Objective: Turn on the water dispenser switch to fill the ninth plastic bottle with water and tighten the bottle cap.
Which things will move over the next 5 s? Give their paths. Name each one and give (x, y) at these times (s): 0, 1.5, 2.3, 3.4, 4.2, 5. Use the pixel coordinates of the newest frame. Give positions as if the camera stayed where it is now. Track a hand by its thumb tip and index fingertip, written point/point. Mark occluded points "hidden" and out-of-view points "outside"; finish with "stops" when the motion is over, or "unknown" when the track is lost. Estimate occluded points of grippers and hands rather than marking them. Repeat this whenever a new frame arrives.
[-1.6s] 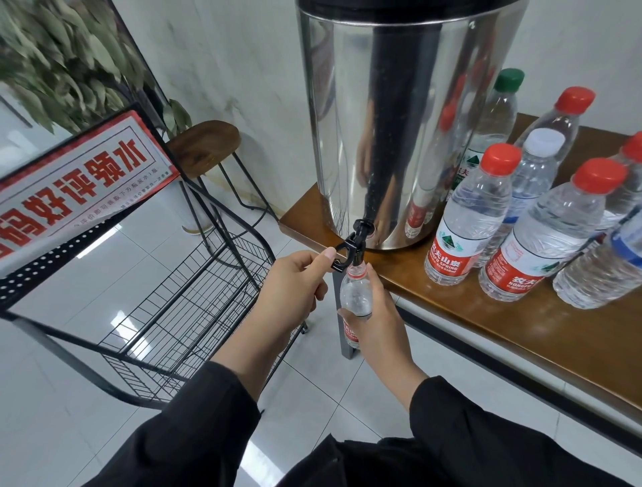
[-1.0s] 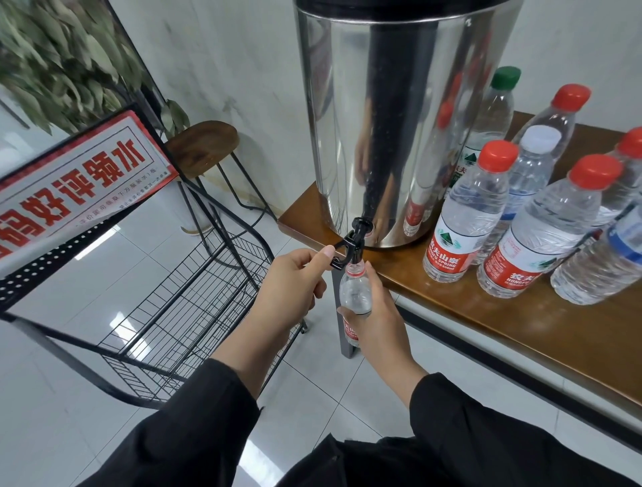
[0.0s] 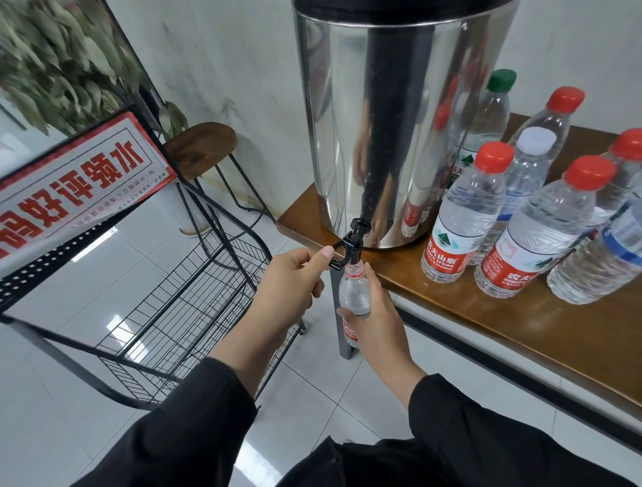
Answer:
left hand: (329, 245)/(328, 275) (329, 245)/(328, 272) (329, 245)/(327, 272) (340, 272)/(342, 231) (337, 270)/(337, 238) (337, 270)/(336, 239)

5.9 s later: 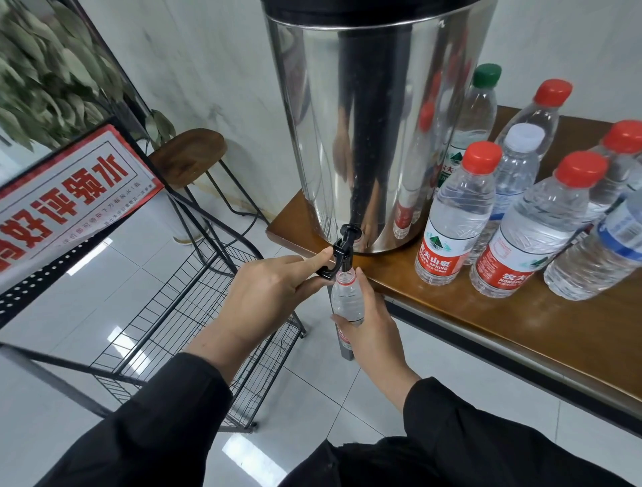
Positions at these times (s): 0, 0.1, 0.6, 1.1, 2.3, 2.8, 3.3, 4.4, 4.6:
clear plastic bottle with red and white label: (347, 307) (347, 307) (347, 307) (349, 314) outside outside outside outside outside
black dispenser tap lever: (330, 266) (330, 266) (333, 259) (337, 238) stops
left hand: (326, 277)/(329, 248) (327, 277)/(330, 248) (330, 268)/(331, 243) (297, 228)/(309, 217) outside outside outside outside outside
right hand: (331, 319)/(361, 268) (331, 319)/(361, 267) (332, 318)/(360, 268) (334, 325)/(360, 272) (638, 432)/outside outside outside outside outside

